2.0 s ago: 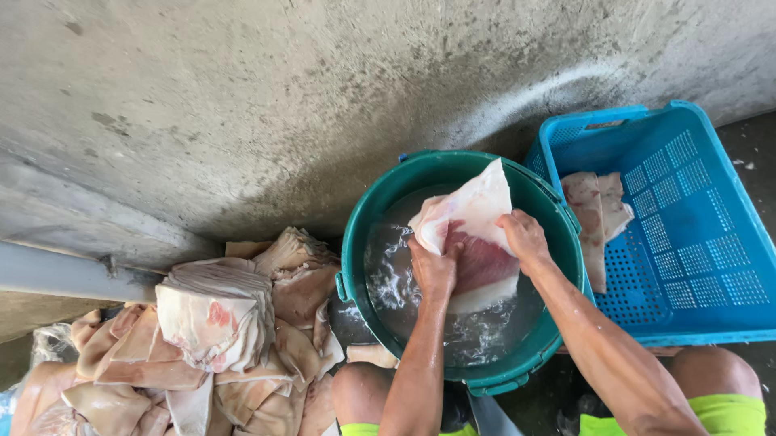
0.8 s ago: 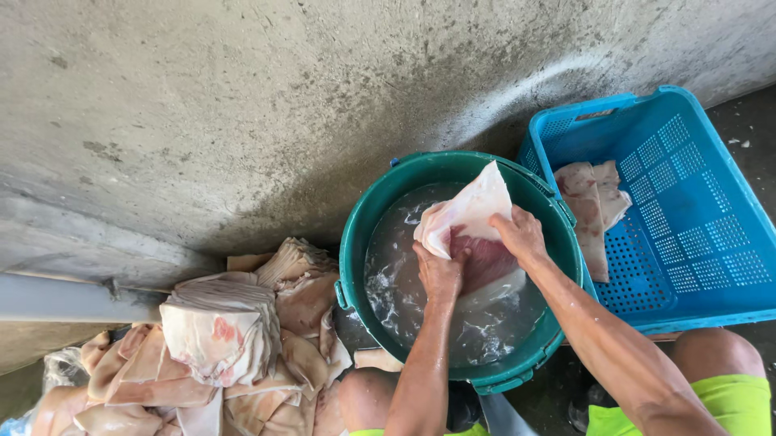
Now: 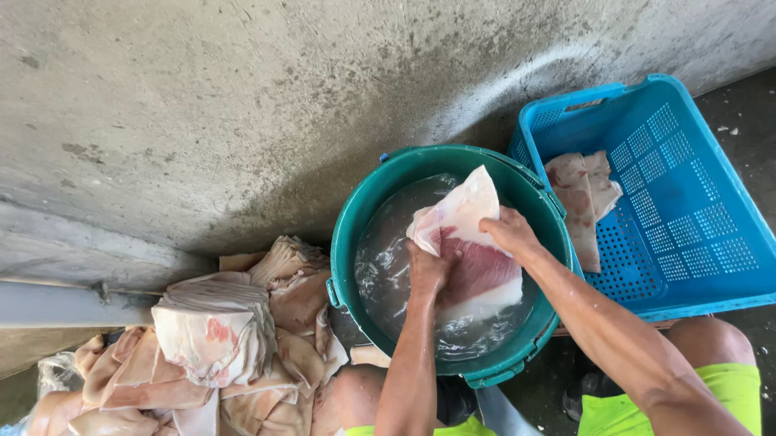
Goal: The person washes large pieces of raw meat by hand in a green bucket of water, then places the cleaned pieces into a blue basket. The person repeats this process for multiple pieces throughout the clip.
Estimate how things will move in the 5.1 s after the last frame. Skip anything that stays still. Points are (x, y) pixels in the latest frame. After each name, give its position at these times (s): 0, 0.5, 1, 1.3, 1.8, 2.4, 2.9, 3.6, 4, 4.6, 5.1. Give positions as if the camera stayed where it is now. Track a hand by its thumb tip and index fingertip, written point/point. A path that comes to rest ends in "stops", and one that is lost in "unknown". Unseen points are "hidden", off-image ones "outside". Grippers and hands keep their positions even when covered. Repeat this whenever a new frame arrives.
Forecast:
stack of raw pork skin sheets: (470, 246) (464, 276) (443, 290) (437, 287) (437, 294) (443, 274) (438, 289) (438, 290) (441, 287) (428, 273) (418, 237)
left hand: (459, 253)/(419, 240) (459, 257)/(403, 218) (410, 259)/(409, 251) (410, 272)/(410, 275) (411, 291)/(413, 289) (396, 255)/(362, 262) (391, 236)/(418, 228) (397, 223)/(428, 227) (406, 231)/(437, 236) (338, 250)/(383, 231) (399, 233)/(382, 246)
right hand: (482, 227)/(478, 222) (469, 256)/(459, 246) (440, 255)/(439, 251) (425, 271)/(426, 259) (417, 285)/(419, 257) (441, 253)/(449, 245) (415, 233)/(422, 212) (435, 221)/(440, 226) (461, 218)/(463, 233) (459, 228)/(462, 253) (436, 296)/(430, 259)

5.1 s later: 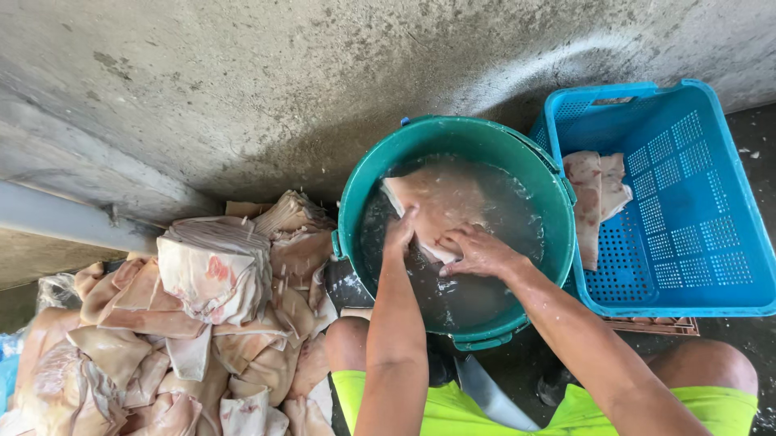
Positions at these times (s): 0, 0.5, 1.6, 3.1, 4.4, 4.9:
stack of raw pork skin sheets: (436, 212) (439, 206) (453, 231) (443, 240) (452, 250) (461, 254)
left hand: (418, 205)/(398, 217) (419, 203)/(417, 200) (436, 221)/(432, 214) (415, 226)/(410, 248) (401, 214)/(441, 220) (448, 234)/(439, 217)
right hand: (447, 271)/(446, 235) (450, 239)/(449, 221) (455, 237)/(440, 217) (465, 218)/(465, 226) (469, 199)/(463, 205) (459, 202)/(452, 208)

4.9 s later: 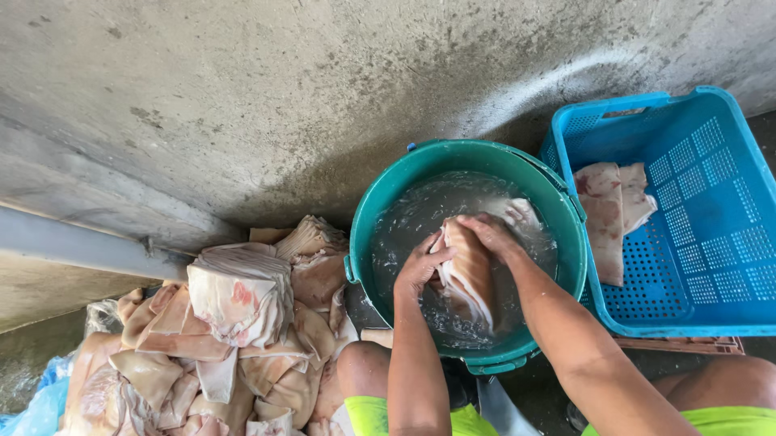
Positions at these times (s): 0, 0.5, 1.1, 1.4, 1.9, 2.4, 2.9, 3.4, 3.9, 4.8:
stack of raw pork skin sheets: (466, 269) (444, 292) (445, 295) (444, 279) (440, 279) (405, 269) (398, 275) (394, 274) (434, 294) (395, 278)
square tan pork skin slab: hidden hidden hidden (467, 319) (500, 330) (467, 239) (457, 265) (432, 245) (441, 225) (453, 243)
left hand: (450, 250)/(442, 232) (427, 243)/(438, 245) (443, 274)/(431, 243) (439, 277)/(423, 239) (422, 262)/(404, 236) (419, 226)/(433, 232) (411, 231)/(436, 237) (408, 233)/(428, 230) (417, 230)/(425, 226) (419, 239)/(439, 230)
right hand: (460, 217)/(455, 222) (448, 271)/(440, 248) (471, 281)/(452, 280) (503, 311)/(489, 307) (557, 321)/(544, 319) (482, 180)/(485, 170) (436, 244)/(442, 224) (429, 253)/(434, 240) (462, 209)/(462, 212) (413, 265)/(412, 251)

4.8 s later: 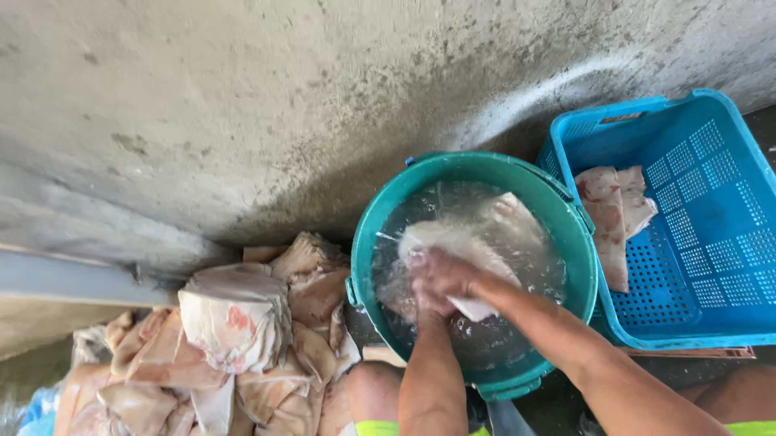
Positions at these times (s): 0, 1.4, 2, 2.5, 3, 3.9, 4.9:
stack of raw pork skin sheets: (400, 297) (427, 276) stops
square tan pork skin slab: (458, 260) (487, 228) (558, 173) (665, 202) (628, 220) (630, 246) (630, 246)
left hand: (423, 257)/(443, 247) (464, 240)/(454, 233) (513, 189)/(511, 176) (634, 205)/(615, 185) (600, 229)/(594, 212) (623, 211)/(611, 179) (422, 267)/(401, 255)
right hand: (418, 285)/(417, 270) (505, 221)/(516, 203) (589, 171)/(597, 160) (692, 203)/(702, 205) (659, 220)/(665, 219) (649, 193)/(646, 186) (458, 241)/(466, 226)

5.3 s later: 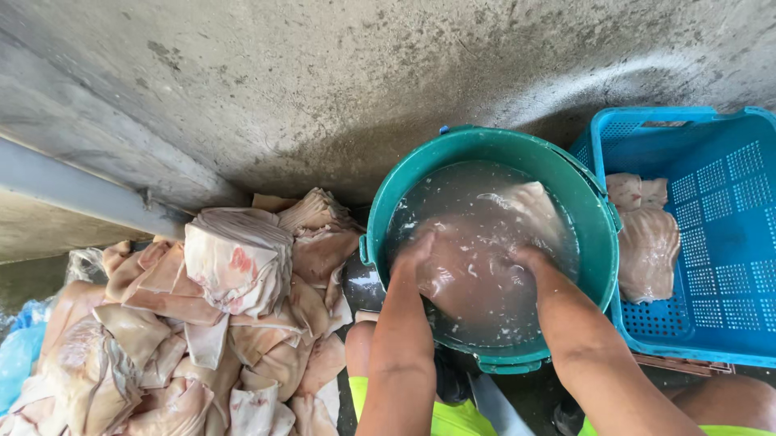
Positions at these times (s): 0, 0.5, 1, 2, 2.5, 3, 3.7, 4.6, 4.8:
stack of raw pork skin sheets: (461, 266) (455, 263) (444, 264) (466, 248) (462, 274) (452, 278) (469, 260) (479, 247) (474, 241)
left hand: (437, 235)/(421, 236) (441, 233)/(441, 233) (426, 225)/(409, 224) (463, 262)/(449, 237) (451, 269)/(448, 259) (456, 276)/(436, 272) (520, 317)/(489, 288) (422, 225)/(427, 232) (435, 229)/(441, 228)
right hand: (499, 243)/(502, 253) (495, 254)/(500, 257) (513, 279)/(512, 274) (452, 300)/(453, 294) (471, 236)/(469, 242) (446, 256)/(449, 263) (485, 245)/(494, 260) (505, 225)/(502, 236) (512, 219)/(508, 231)

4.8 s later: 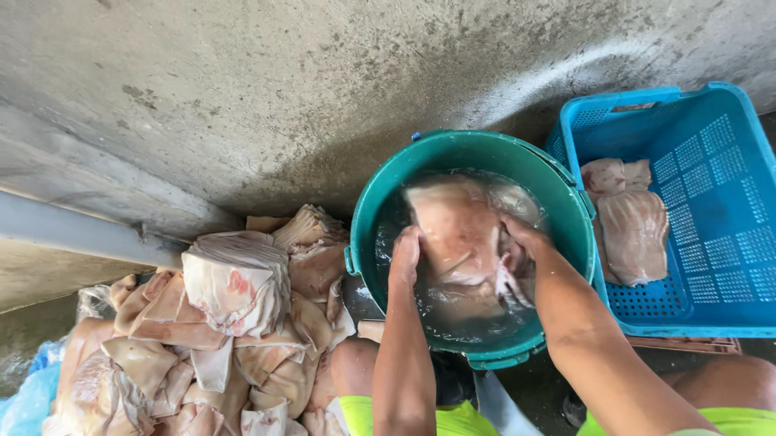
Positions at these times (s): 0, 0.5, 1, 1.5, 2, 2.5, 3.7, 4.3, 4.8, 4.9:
stack of raw pork skin sheets: (461, 240) (463, 250) (483, 262) (473, 265) (466, 258) (465, 254) (462, 244) (467, 241) stops
left hand: (421, 232)/(428, 231) (434, 232)/(411, 229) (451, 224)/(445, 227) (434, 236)/(432, 254) (429, 232)/(433, 245) (438, 242)/(442, 251) (433, 244)/(432, 244) (424, 239)/(427, 238) (432, 247)/(437, 249) (429, 239)/(439, 245)
right hand: (497, 214)/(496, 226) (494, 217)/(494, 229) (487, 208)/(486, 217) (491, 204)/(490, 214) (495, 202)/(497, 210) (475, 224)/(486, 203) (487, 240)/(499, 222) (517, 271)/(518, 267) (519, 235)/(518, 237) (519, 232)/(517, 235)

